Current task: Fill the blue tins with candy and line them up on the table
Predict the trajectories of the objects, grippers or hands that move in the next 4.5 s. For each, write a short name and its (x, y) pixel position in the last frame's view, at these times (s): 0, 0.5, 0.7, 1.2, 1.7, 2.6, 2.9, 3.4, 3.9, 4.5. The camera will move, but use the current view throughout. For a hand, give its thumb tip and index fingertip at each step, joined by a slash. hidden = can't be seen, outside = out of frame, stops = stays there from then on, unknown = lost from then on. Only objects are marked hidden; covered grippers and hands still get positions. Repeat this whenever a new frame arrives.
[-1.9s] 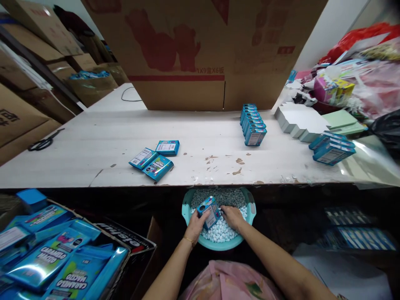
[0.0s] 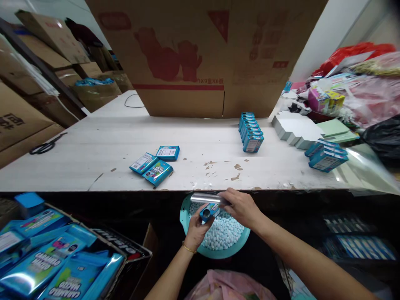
metal scoop: (208, 198) (245, 146) (252, 142) (226, 205) (232, 219) (222, 207) (223, 210) (217, 214) (218, 213) (219, 211)
blue candy tin: (210, 212) (249, 156) (252, 149) stops
blue candy tin: (158, 172) (158, 172) (159, 172) (178, 181) (189, 220) (202, 222) (209, 220) (211, 217) (208, 220) (200, 215)
left hand: (213, 218)/(210, 207) (191, 178)/(185, 169) (159, 175)/(146, 169) (181, 187)/(168, 178) (187, 226)/(182, 214) (208, 223)/(206, 213) (207, 225)/(207, 213) (208, 222)/(208, 211) (204, 212)/(202, 212) (202, 219)/(199, 210)
right hand: (222, 207)/(216, 197) (256, 152)/(251, 148) (260, 151)/(256, 144) (238, 214)/(230, 207) (241, 219)/(236, 217) (233, 212)/(228, 206) (235, 214)/(230, 208) (229, 213)/(226, 214) (223, 220)/(220, 218) (230, 215)/(225, 209)

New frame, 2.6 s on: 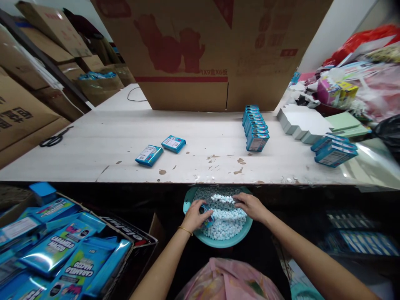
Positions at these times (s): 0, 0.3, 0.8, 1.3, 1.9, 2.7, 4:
blue candy tin: (206, 212) (212, 211) (214, 208) (211, 211) (204, 206) (208, 211) (205, 206)
left hand: (211, 214)/(209, 204) (210, 216)/(210, 205) (212, 213)/(212, 203) (207, 204)/(205, 203) (205, 210)/(202, 201) (205, 205)/(202, 203) (205, 210)/(202, 202)
right hand: (237, 204)/(232, 198) (238, 206)/(233, 201) (232, 204)/(230, 206) (226, 212)/(223, 210) (234, 207)/(229, 201) (229, 211)/(225, 209) (242, 204)/(239, 203)

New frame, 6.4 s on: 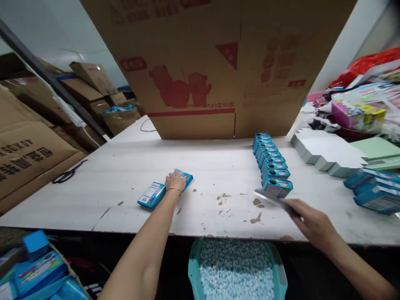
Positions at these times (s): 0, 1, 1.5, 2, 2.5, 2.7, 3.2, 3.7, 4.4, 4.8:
metal scoop: (274, 200) (258, 281) (252, 273) (245, 265) (240, 285) (236, 294) (253, 269) (237, 262) (240, 283) (241, 273)
blue candy tin: (182, 178) outside outside (214, 298) (221, 289) (225, 290) (218, 282) (206, 286) (228, 277) (220, 285)
left hand: (187, 175)/(177, 170) outside outside outside/(212, 279) (225, 295)/(223, 277) (228, 297)/(225, 278) (220, 277)/(213, 266) (211, 286)/(204, 270) (230, 286)/(227, 267) (221, 275)/(214, 266)
right hand: (292, 213)/(281, 202) (275, 284)/(267, 276) (240, 281)/(234, 272) (260, 278)/(250, 262) (258, 295)/(248, 285) (252, 298)/(250, 295) (264, 273)/(259, 270) (251, 275)/(244, 263) (259, 287)/(255, 283) (251, 277)/(247, 271)

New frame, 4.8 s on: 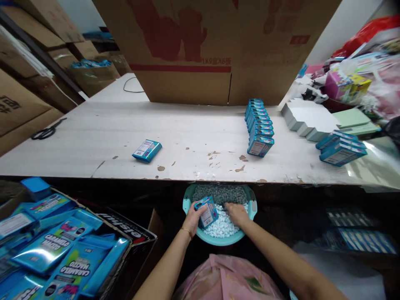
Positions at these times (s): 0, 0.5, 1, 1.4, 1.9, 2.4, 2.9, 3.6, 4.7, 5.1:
metal scoop: (223, 202) (225, 199) (219, 205) (234, 206) (231, 204) (227, 201) (221, 208) (216, 206) (219, 196) (220, 181)
blue candy tin: (206, 212) (199, 208) (211, 206) (202, 210) (213, 213) (205, 207) (210, 207) (191, 208) (207, 208) (227, 194)
left hand: (207, 206)/(203, 202) (202, 212)/(197, 203) (213, 212)/(213, 201) (206, 208)/(200, 201) (211, 211)/(207, 205) (207, 212)/(204, 203) (211, 214)/(210, 203) (194, 212)/(189, 205) (210, 212)/(206, 203) (202, 191)/(196, 178)
right hand: (230, 210)/(228, 207) (235, 205)/(230, 199) (229, 207)/(229, 207) (243, 206)/(240, 205) (224, 212)/(220, 207) (237, 207)/(233, 201) (232, 208)/(233, 207) (225, 209)/(222, 204) (232, 203)/(229, 196) (238, 189)/(230, 183)

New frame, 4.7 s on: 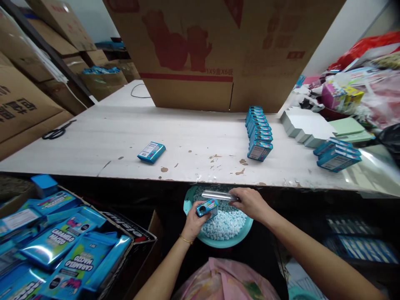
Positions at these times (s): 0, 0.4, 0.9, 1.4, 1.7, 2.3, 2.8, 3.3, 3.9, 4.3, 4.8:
metal scoop: (219, 196) (220, 181) (257, 152) (235, 175) (217, 193) (233, 210) (224, 211) (225, 201) (217, 202) (228, 209) (223, 204)
blue candy tin: (207, 209) (226, 195) (256, 157) stops
blue candy tin: (151, 152) (151, 152) (152, 150) (202, 195) (213, 231) (204, 214) (212, 213) (202, 205) (208, 206) (204, 209) (198, 207)
left hand: (209, 212)/(206, 203) (203, 190)/(197, 178) (158, 155)/(145, 150) (192, 211)/(199, 189) (201, 225)/(215, 212) (205, 208)/(202, 205) (212, 208)/(210, 205) (206, 209)/(202, 201) (210, 212)/(208, 201) (209, 210)/(202, 202) (203, 211)/(197, 201)
right hand: (231, 203)/(229, 197) (237, 189)/(230, 183) (267, 162)/(262, 156) (232, 193)/(229, 185) (224, 222)/(213, 205) (241, 211)/(237, 211) (224, 214)/(222, 211) (236, 207)/(232, 202) (231, 204)/(229, 204) (238, 210)/(232, 208) (231, 209)/(226, 205)

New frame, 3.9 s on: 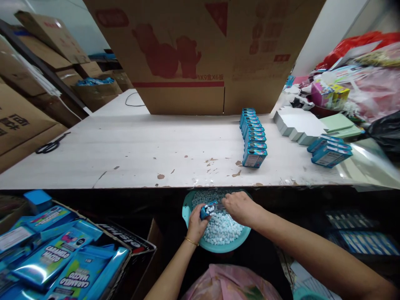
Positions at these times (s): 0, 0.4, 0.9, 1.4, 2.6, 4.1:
metal scoop: (216, 206) (228, 213) (223, 207) (217, 209) (221, 201) (216, 209)
blue candy tin: (207, 211) (203, 214) (197, 213) (210, 212) (195, 211) (188, 211)
left hand: (209, 216)/(207, 206) (208, 215)/(202, 207) (203, 216)/(195, 207) (210, 220)/(211, 208) (200, 215)/(193, 206) (194, 215)/(186, 209)
right hand: (229, 207)/(227, 208) (238, 213)/(232, 211) (231, 212)/(225, 208) (229, 205)/(225, 207) (232, 208)/(229, 203) (226, 213)/(223, 208)

